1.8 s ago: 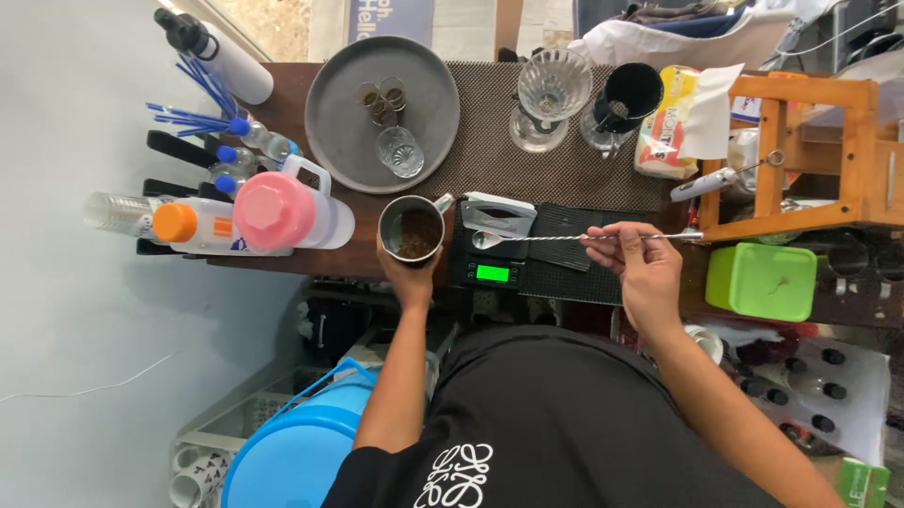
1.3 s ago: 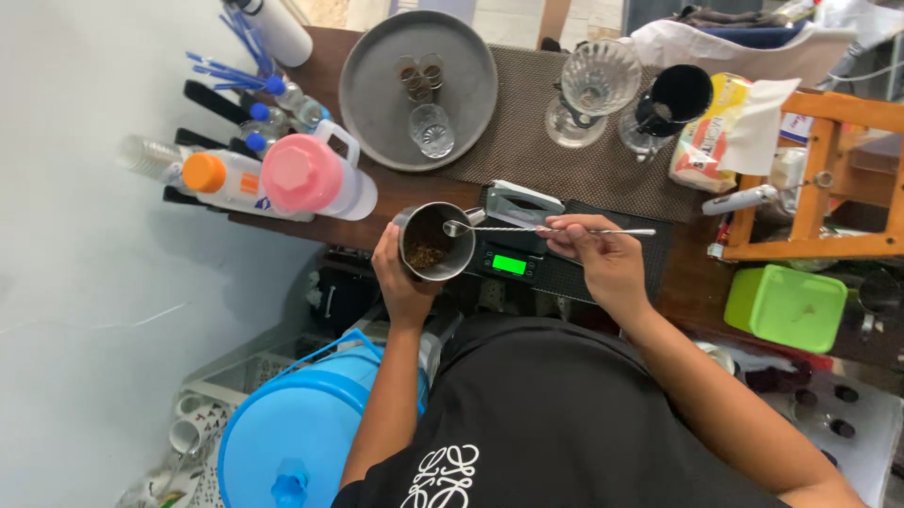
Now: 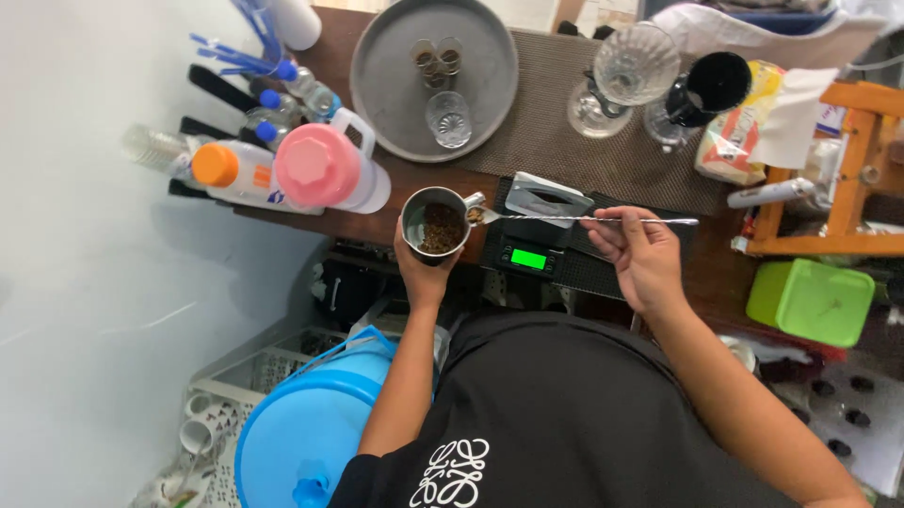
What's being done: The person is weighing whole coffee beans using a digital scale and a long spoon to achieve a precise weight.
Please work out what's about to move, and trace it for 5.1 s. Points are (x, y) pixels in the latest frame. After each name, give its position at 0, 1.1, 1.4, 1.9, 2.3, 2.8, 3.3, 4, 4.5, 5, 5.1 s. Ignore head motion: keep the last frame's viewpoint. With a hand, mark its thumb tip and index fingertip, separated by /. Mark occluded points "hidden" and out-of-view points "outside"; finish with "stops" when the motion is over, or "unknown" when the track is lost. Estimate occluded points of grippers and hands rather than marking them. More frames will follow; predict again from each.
long twisted metal bar spoon: (582, 219) (679, 235) (669, 238) (663, 235) (644, 242) (692, 227) (640, 237) (561, 211) (549, 216) (578, 212) (597, 212)
steel pitcher of coffee beans: (434, 223) (440, 205) (440, 205) (440, 205) (440, 205) (440, 205) (440, 205) (450, 204) (470, 207) (453, 206) (448, 206)
left hand: (461, 246)/(398, 216) (576, 241)/(498, 190) (593, 221)/(509, 183) (580, 218)/(519, 182) (584, 224)/(523, 182) (548, 253)/(500, 208) (470, 252)/(403, 226) (466, 230)/(416, 180) (489, 240)/(439, 177) (479, 234)/(421, 185) (475, 235)/(415, 190)
right hand: (633, 210)/(614, 212) (733, 241)/(711, 236) (721, 242)/(701, 238) (712, 238)/(691, 235) (658, 249)/(647, 248) (753, 229)/(736, 229) (691, 225)/(665, 234) (575, 206)/(563, 203) (571, 208)/(556, 207) (634, 206)/(612, 204) (654, 209)/(631, 207)

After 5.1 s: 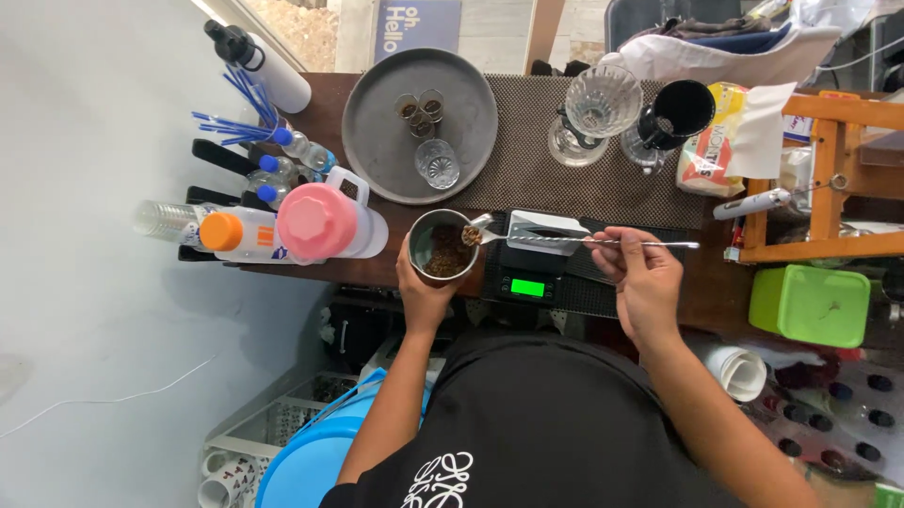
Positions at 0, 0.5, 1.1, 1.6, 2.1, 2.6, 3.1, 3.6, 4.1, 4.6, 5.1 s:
long twisted metal bar spoon: (581, 240) (672, 258) (700, 267) (666, 281) (651, 272) (641, 276) (719, 267) (702, 279) (707, 289) (707, 286) (697, 282)
left hand: (470, 270)/(409, 234) (467, 259)/(400, 240) (564, 276)/(487, 233) (578, 246)/(515, 221) (574, 246)/(518, 221) (575, 247)/(519, 219) (531, 277)/(503, 245) (546, 288)/(556, 283) (551, 283)/(557, 272) (539, 277)/(538, 274) (540, 298)/(552, 279)
right hand: (634, 232)/(612, 232) (733, 264)/(712, 260) (765, 281)/(742, 275) (721, 288)/(701, 283) (694, 275)/(675, 272) (660, 278)/(646, 273) (772, 281)/(757, 276) (756, 294)/(740, 288) (758, 304)/(741, 297) (762, 298)/(743, 290) (747, 292)/(732, 286)

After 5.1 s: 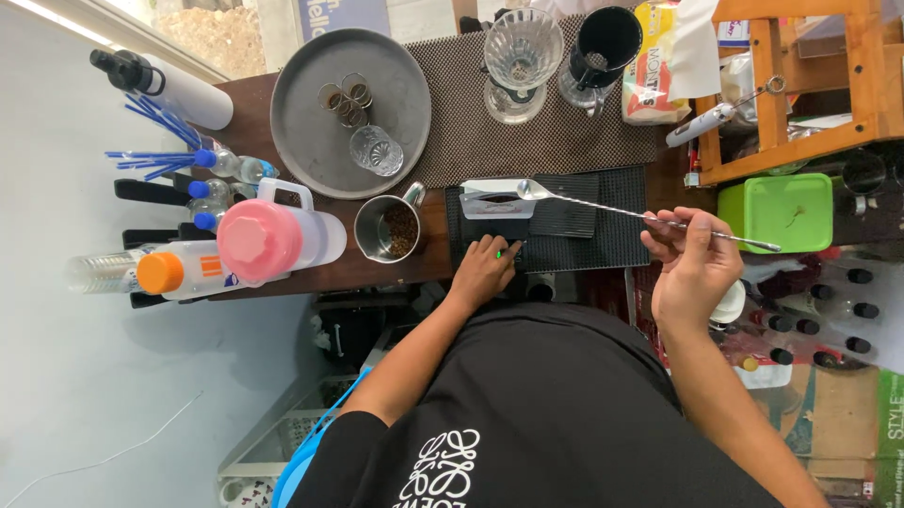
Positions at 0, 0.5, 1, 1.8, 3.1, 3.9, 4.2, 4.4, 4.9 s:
long twisted metal bar spoon: (648, 217) (544, 220) (433, 243) (478, 216) (645, 221) (606, 214) (605, 215) (604, 217) (431, 223)
steel pitcher of coffee beans: (387, 229) (385, 228) (402, 249) (401, 239) (397, 233) stops
left hand: (509, 264)/(516, 242) (374, 245)/(346, 234) (368, 256)/(359, 231) (371, 250)/(365, 233) (543, 206)/(462, 172) (525, 201)/(467, 167) (533, 208)/(460, 171) (515, 233)/(443, 197) (384, 251)/(367, 243)
right hand: (698, 217)/(683, 214) (581, 206)/(562, 210) (433, 242)/(424, 240) (511, 197)/(496, 202) (700, 226)/(681, 219) (653, 211)/(635, 211) (661, 210)/(640, 212) (658, 205)/(638, 206) (435, 225)/(428, 223)

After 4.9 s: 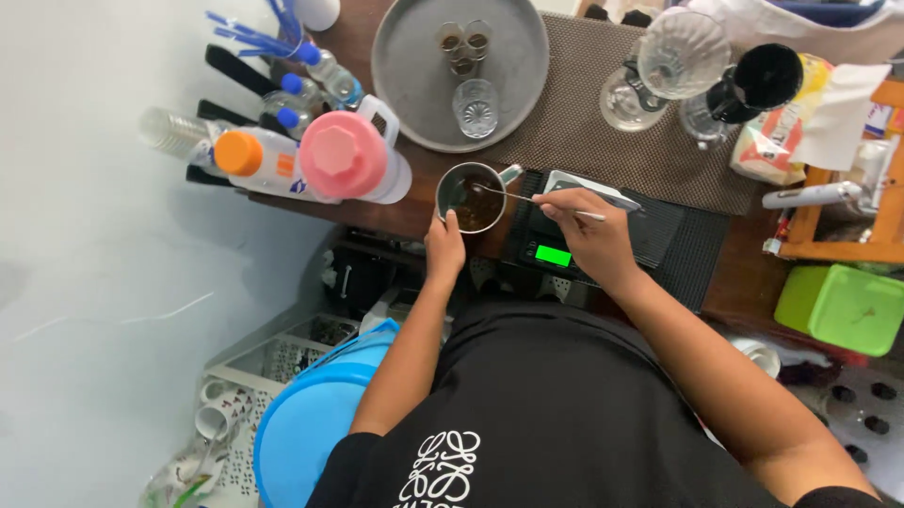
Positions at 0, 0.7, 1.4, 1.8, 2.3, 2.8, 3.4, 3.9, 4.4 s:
long twisted metal bar spoon: (540, 202) (555, 218) (591, 209) (677, 239) (714, 268) (711, 269) (703, 263) (696, 251) (695, 248)
steel pitcher of coffee beans: (470, 198) (490, 213) (476, 195) stops
left hand: (450, 212)/(434, 199) (459, 216)/(453, 186) (451, 200)/(439, 184) (471, 204)/(438, 183) (574, 220)/(547, 175) (627, 231)/(558, 169) (622, 218)/(566, 166) (620, 218)/(567, 166) (555, 229)/(511, 184)
right hand: (542, 205)/(537, 201) (576, 207)/(564, 208) (639, 204)/(622, 201) (734, 250)/(717, 242) (772, 289)/(754, 279) (770, 287)/(750, 279) (759, 278)/(739, 270) (754, 262)/(731, 260) (767, 259)/(740, 256)

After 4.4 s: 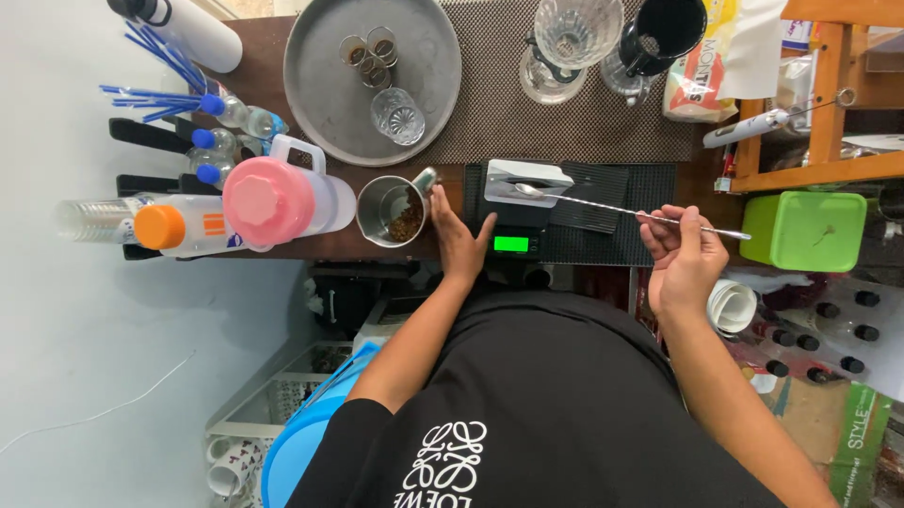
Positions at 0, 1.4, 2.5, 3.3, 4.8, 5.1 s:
long twisted metal bar spoon: (630, 212) (683, 227) (685, 224) (583, 210) (507, 213) (514, 209)
steel pitcher of coffee beans: (391, 210) (391, 210) (391, 210) (391, 210) (424, 227) (413, 227)
left hand: (500, 219)/(445, 186) (459, 184)/(459, 178) (535, 194)/(535, 179) (373, 227)/(341, 243) (389, 232)/(379, 217) (380, 234)/(372, 224)
right hand: (699, 209)/(674, 211) (753, 236)/(729, 234) (755, 234)/(731, 232) (635, 204)/(614, 196) (548, 193)/(528, 200) (560, 191)/(541, 198)

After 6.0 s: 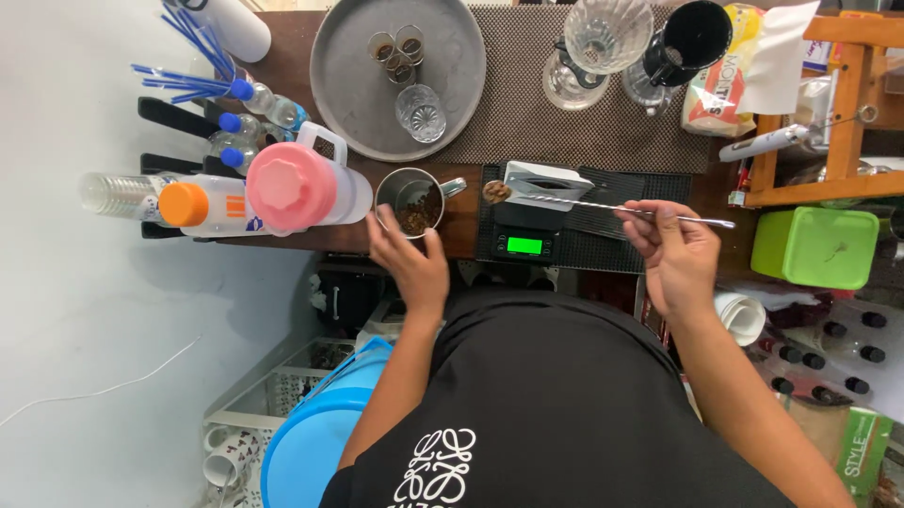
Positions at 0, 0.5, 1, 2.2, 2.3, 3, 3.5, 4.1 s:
long twisted metal bar spoon: (609, 207) (674, 237) (682, 242) (660, 222) (624, 210) (523, 232) (529, 218) (548, 205)
steel pitcher of coffee beans: (410, 203) (410, 203) (410, 203) (410, 203) (410, 203) (432, 214) (463, 213) (449, 220)
left hand: (430, 230)/(388, 207) (588, 213)/(505, 172) (581, 198)/(511, 164) (482, 227)/(441, 200) (413, 226)/(369, 213) (396, 222)/(389, 191) (420, 214)/(419, 178) (409, 218)/(409, 192)
right hand: (671, 205)/(648, 204) (737, 248)/(712, 244) (741, 253)/(719, 249) (731, 223)/(706, 223) (698, 205)/(670, 211) (532, 232)/(522, 229) (546, 210)/(530, 213) (599, 189)/(577, 197)

